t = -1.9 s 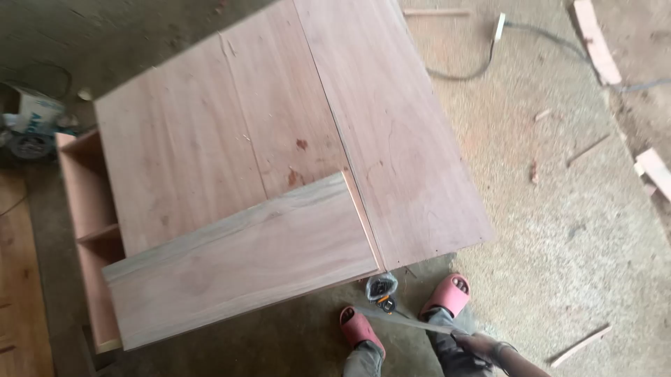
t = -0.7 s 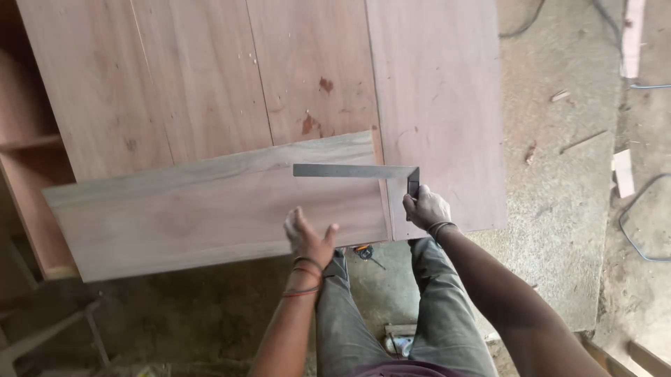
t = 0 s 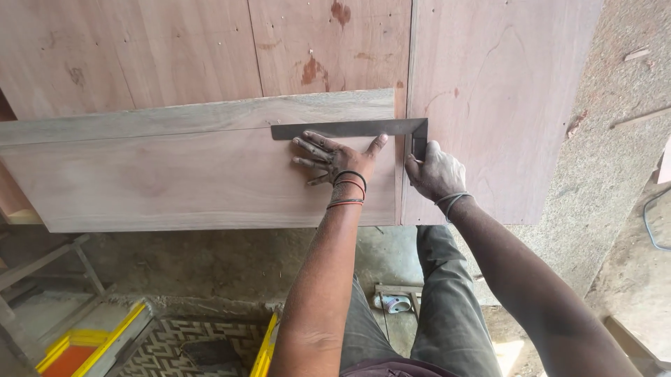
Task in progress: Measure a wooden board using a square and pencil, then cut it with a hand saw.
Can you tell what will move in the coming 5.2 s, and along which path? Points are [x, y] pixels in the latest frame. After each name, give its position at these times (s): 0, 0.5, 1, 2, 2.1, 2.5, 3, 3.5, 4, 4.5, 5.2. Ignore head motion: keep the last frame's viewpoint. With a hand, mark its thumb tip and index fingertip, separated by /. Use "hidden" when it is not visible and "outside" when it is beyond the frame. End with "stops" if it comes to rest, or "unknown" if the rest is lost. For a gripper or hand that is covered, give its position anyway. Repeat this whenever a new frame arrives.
metal try square: [364, 128] [364, 128] [363, 129] [363, 130] [363, 132] [408, 133] [398, 129] [355, 131] [363, 130] [384, 152] [381, 197]
yellow pencil: hidden [420, 161] [421, 163] [445, 144] [441, 127] hidden hidden hidden [417, 118] [450, 159] [403, 249]
left hand: [386, 134]/[303, 133] [384, 133]/[302, 135] [384, 135]/[302, 136] [384, 133]/[306, 135] [383, 134]/[305, 136] [378, 149]/[319, 147] [378, 137]/[311, 136] [385, 133]/[305, 135] [386, 131]/[305, 135] [381, 143]/[308, 130] [386, 194]/[383, 135]
right hand: [409, 157]/[429, 159] [409, 157]/[429, 159] [409, 158]/[429, 159] [424, 147]/[449, 139] [434, 131]/[448, 123] [327, 134]/[323, 116] [316, 134]/[320, 124] [385, 127]/[388, 121] [415, 119]/[430, 120] [433, 171]/[442, 175] [387, 239]/[394, 250]

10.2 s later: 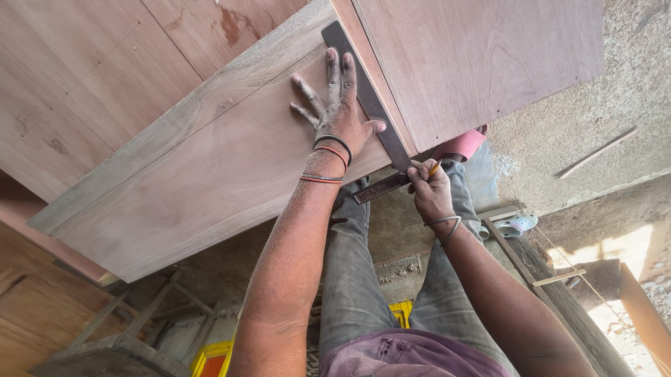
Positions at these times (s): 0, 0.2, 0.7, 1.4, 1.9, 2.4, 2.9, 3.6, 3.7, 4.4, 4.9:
yellow pencil: [434, 169] [433, 168] [435, 168] [434, 168] [434, 168] [436, 162] [377, 64] [369, 31] [370, 32] [368, 39] [370, 39]
right hand: [410, 169]/[422, 177] [410, 169]/[422, 177] [410, 169]/[422, 177] [410, 169]/[422, 177] [410, 169]/[423, 177] [420, 159]/[429, 171] [380, 74]/[384, 64] [351, 41]/[354, 39] stops

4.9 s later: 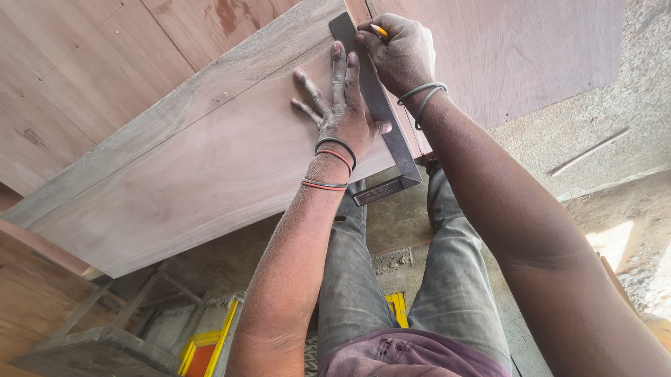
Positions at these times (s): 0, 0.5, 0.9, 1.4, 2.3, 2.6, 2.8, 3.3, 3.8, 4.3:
yellow pencil: [381, 31] [383, 30] [446, 169] [431, 175] [431, 174] [431, 174] [430, 173] [430, 174] [430, 175] [447, 158]
right hand: [360, 33]/[363, 29] [368, 29]/[369, 31] [427, 157]/[428, 162] [412, 163]/[411, 167] [412, 163]/[413, 166] [413, 163]/[413, 167] [412, 163]/[412, 167] [412, 164]/[413, 167] [412, 163]/[413, 166] [429, 155]/[439, 155]

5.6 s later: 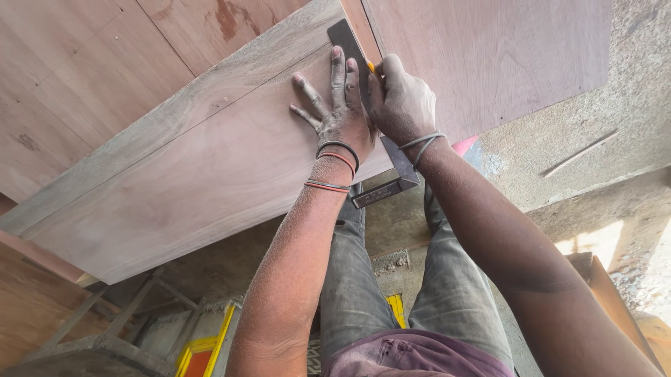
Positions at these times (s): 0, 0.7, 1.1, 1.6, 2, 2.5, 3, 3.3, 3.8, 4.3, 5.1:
metal try square: [367, 89] [383, 114] [386, 117] [301, 263] [272, 309] [114, 266] [67, 215] stops
yellow pencil: [372, 68] [426, 175] [431, 177] [361, 297] [332, 328] [150, 266] [98, 214] [98, 216] stops
left hand: [382, 118]/[349, 58] [389, 126]/[348, 53] [390, 129]/[351, 51] [259, 241]/[266, 235] [229, 297]/[237, 296] [79, 276]/[82, 276] [42, 230]/[40, 231] [44, 232]/[42, 231] [42, 233]/[41, 232] stops
right hand: [370, 73]/[381, 71] [428, 174]/[433, 174] [410, 177]/[421, 186] [345, 296]/[351, 294] [306, 329]/[320, 325] [143, 269]/[147, 260] [100, 222]/[98, 214] [98, 222]/[97, 214] [97, 219]/[95, 213] [97, 220]/[94, 215] [100, 220]/[99, 220]

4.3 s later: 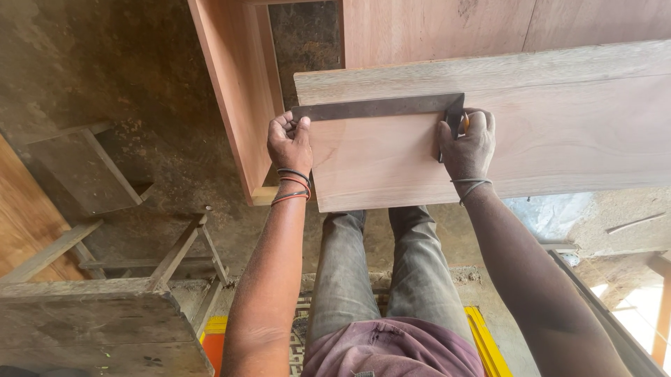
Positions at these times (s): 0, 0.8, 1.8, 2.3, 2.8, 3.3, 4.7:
metal try square: [393, 107] [393, 107] [358, 110] [396, 104] [347, 109] [396, 106] [518, 201]
yellow pencil: [465, 123] [465, 126] [359, 111] [302, 103] [391, 110] [477, 116] [507, 237]
left hand: [306, 118]/[293, 116] [304, 117]/[292, 115] [396, 158]/[392, 117] [390, 148]/[391, 114] [392, 157]/[391, 115] [388, 162]/[391, 118] [573, 213]/[620, 168]
right hand: [442, 125]/[461, 117] [441, 127]/[460, 126] [369, 104]/[369, 102] [312, 106]/[311, 101] [354, 100]/[367, 102] [450, 120]/[470, 121] [491, 221]/[492, 226]

